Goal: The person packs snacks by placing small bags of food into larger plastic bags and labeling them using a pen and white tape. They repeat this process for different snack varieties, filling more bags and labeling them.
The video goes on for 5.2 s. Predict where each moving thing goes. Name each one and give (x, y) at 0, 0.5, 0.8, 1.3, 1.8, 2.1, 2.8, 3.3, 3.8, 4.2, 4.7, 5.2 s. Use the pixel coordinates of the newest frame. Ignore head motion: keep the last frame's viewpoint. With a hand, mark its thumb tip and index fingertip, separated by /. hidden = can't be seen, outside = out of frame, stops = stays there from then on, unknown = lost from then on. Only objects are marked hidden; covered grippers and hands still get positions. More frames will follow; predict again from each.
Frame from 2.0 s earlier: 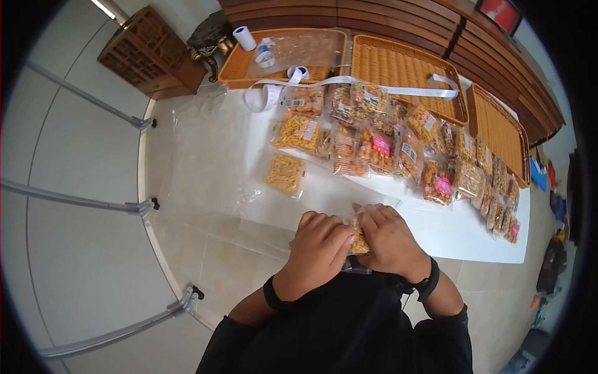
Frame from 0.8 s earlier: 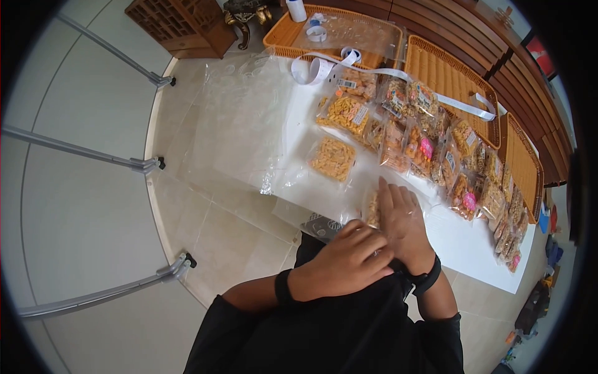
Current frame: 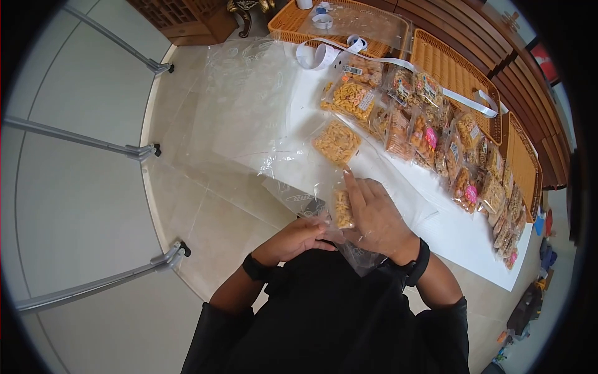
large clear printed plastic bag: (350, 192) (353, 188) (353, 190) (346, 187) (343, 188) (345, 185) (362, 191) (369, 190) (368, 193) (368, 194) (365, 194) (358, 196)
square pack of yellow snacks: (348, 209) (347, 198) (348, 200) (316, 181) (307, 174) (315, 171) (326, 172) stops
square pack of yellow snacks: (492, 194) (492, 194) (492, 194) (492, 194) (492, 194) (492, 194) (492, 194) (492, 194) (491, 195) (523, 183) (509, 176) (523, 182)
left hand: (323, 228)/(338, 222) (339, 242)/(355, 226) (339, 247)/(353, 222) (334, 239)/(346, 220) (320, 235)/(336, 218) (313, 213)/(323, 205) (354, 251)/(363, 237) (378, 252)/(388, 239) (380, 248)/(388, 242) (381, 247)/(388, 239) (379, 249)/(384, 240) (375, 249)/(378, 241)
right hand: (345, 229)/(348, 170) (348, 223)/(366, 171) (367, 228)/(361, 215) (347, 217)/(331, 207) (342, 204)/(324, 189) (349, 195)/(333, 182) (453, 235)/(451, 228) (505, 247)/(526, 227) (489, 213)/(505, 182) (522, 199)/(531, 176) (505, 193)/(515, 165) (521, 193)/(530, 164)

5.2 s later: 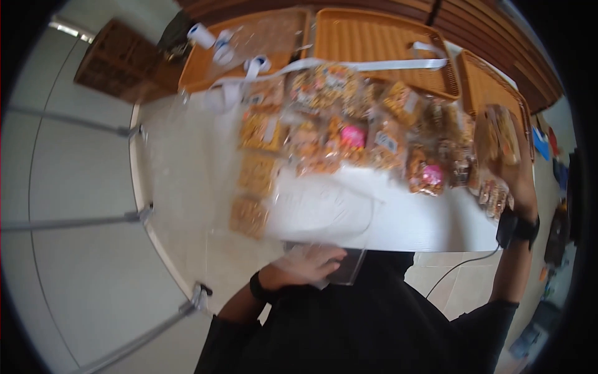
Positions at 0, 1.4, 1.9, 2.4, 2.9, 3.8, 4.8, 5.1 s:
large clear printed plastic bag: (304, 220) (294, 206) (297, 207) (299, 207) (298, 210) (295, 215) (303, 213) (302, 216)
square pack of yellow snacks: (495, 138) (306, 228) (322, 231) (316, 241) (306, 224) (312, 209) (307, 200) (308, 196)
left hand: (335, 266)/(339, 255) (304, 266)/(311, 246) (307, 264)/(314, 244) (316, 262)/(321, 246) (316, 260)/(323, 247) (314, 264)/(321, 248) (323, 262)/(330, 246) (323, 264)/(326, 250)
right hand: (493, 156)/(499, 110) (307, 242)/(302, 193) (337, 240)/(320, 196) (318, 260)/(315, 203) (315, 238)/(295, 196) (331, 234)/(343, 214) (323, 229)/(335, 216) (320, 225)/(338, 224)

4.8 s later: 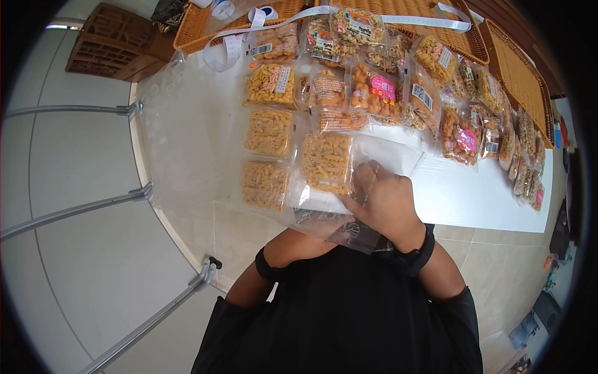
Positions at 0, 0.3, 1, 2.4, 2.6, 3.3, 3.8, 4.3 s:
large clear printed plastic bag: (322, 178) (321, 182) (320, 185) (307, 185) (310, 184) (323, 185) (325, 177) (313, 178)
square pack of yellow snacks: (328, 162) (328, 158) (328, 155) (332, 151) (331, 148) (322, 157) (321, 145) (320, 149)
left hand: (346, 234)/(352, 216) (345, 237)/(348, 221) (345, 235)/(345, 218) (282, 221)/(321, 239) (295, 205)/(321, 224) (301, 226)/(314, 229) (290, 215)/(304, 220) (288, 219)/(299, 215)
right hand: (347, 196)/(361, 181) (344, 192)/(364, 191) (350, 181)/(361, 173) (334, 185)/(362, 176) (335, 179)/(366, 172) (338, 191)/(358, 141) (340, 180)/(333, 160) (397, 228)/(405, 209)

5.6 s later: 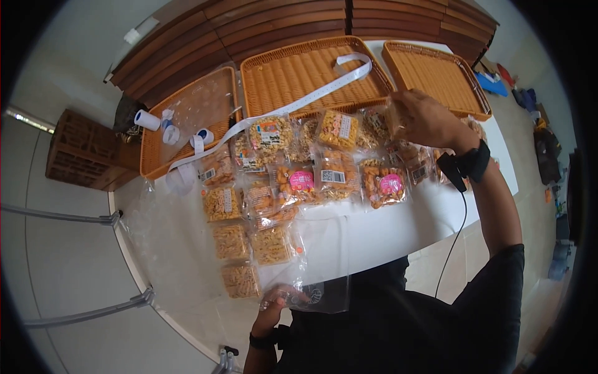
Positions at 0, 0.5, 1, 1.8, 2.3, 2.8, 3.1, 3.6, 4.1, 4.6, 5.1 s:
large clear printed plastic bag: (285, 262) (282, 262) (274, 271) (267, 277) (267, 273) (266, 274) (267, 274) (267, 269) stops
square pack of yellow snacks: (399, 119) (404, 122) (367, 273) (313, 282) (305, 278) (301, 285) (291, 286) (291, 286) (287, 288) (291, 285) (278, 286)
left hand: (280, 298)/(298, 293) (284, 302)/(296, 295) (281, 302)/(292, 305) (305, 311)/(307, 311) (305, 311)/(305, 309) (306, 315)/(312, 300) (308, 310)/(321, 296) (307, 301)/(320, 295) (308, 308)/(316, 293) (292, 315)/(304, 295) (295, 309)/(306, 292)
right hand: (408, 131)/(393, 90) (412, 142)/(407, 97) (380, 286)/(346, 260) (330, 296)/(291, 264) (322, 288)/(289, 257) (308, 301)/(298, 259) (299, 295)/(296, 257) (306, 282)/(317, 289) (299, 282)/(308, 273) (304, 281)/(307, 264) (294, 287)/(301, 263)

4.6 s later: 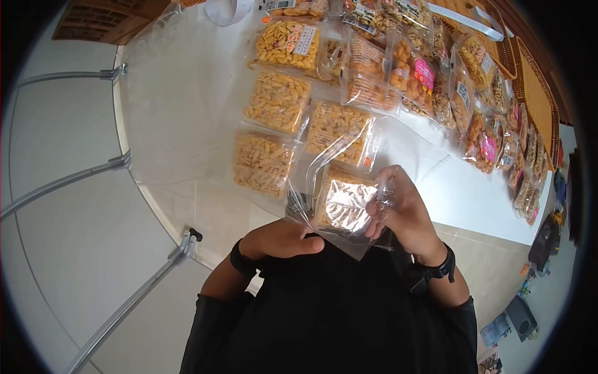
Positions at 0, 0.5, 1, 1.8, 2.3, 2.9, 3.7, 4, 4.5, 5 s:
large clear printed plastic bag: (315, 162) (313, 161) (314, 163) (328, 159) (348, 167) (351, 162) (353, 165) (349, 166) (353, 163) (344, 160)
square pack of yellow snacks: (347, 201) (330, 195) (319, 190) (320, 191) (347, 192) stops
long white label strip: (456, 17) (456, 17) (456, 17) (456, 17) (456, 17) (456, 17) (456, 17) (456, 17) (456, 17) outside
left hand: (322, 240)/(338, 215) (334, 236)/(347, 214) (310, 225)/(330, 199) (283, 246)/(290, 211) (359, 221)/(386, 167) (368, 204)/(383, 150) (344, 228)/(362, 168) (339, 214)/(358, 168) (335, 236)/(347, 165) outside
right hand: (367, 203)/(376, 180) (349, 206)/(369, 176) (353, 203)/(355, 206) (370, 191)/(363, 193) (388, 195)/(389, 183) (388, 192)/(394, 178) (365, 221)/(380, 183) (363, 218)/(379, 180) (366, 229)/(382, 187) (437, 216)/(446, 211)

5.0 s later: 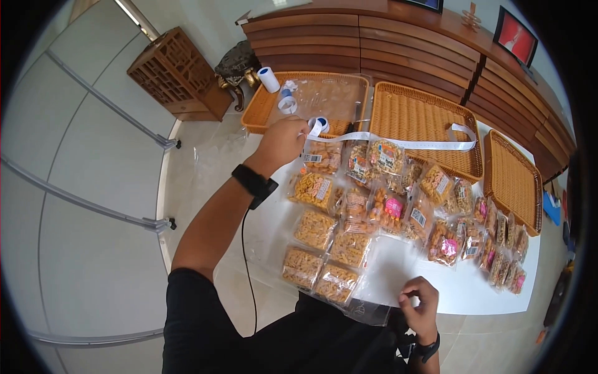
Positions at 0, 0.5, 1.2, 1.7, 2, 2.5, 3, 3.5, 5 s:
long white label strip: (357, 136) (360, 136) (357, 135) (349, 137) (341, 139) (339, 139) (331, 144) (332, 145) (334, 153)
stack of empty clear plastic bags: (217, 178) (217, 178) (217, 178) (217, 178) (217, 178) (217, 178) (240, 191) (238, 191) (241, 203)
left hand: (301, 136)/(308, 132) (302, 141)/(304, 136) (303, 140)/(303, 129) (270, 133)/(269, 127) (262, 139)/(262, 134) (272, 141)/(270, 137) (288, 146)/(286, 140) (311, 146)/(308, 139) (219, 175)/(195, 160)
right hand: (399, 298)/(406, 294) (426, 302)/(430, 307) (429, 303)/(431, 310) (459, 310)/(458, 323) (399, 310)/(410, 292) (223, 243)/(231, 224) (237, 243)/(250, 240) (234, 234)/(247, 230) (354, 223)/(335, 214)

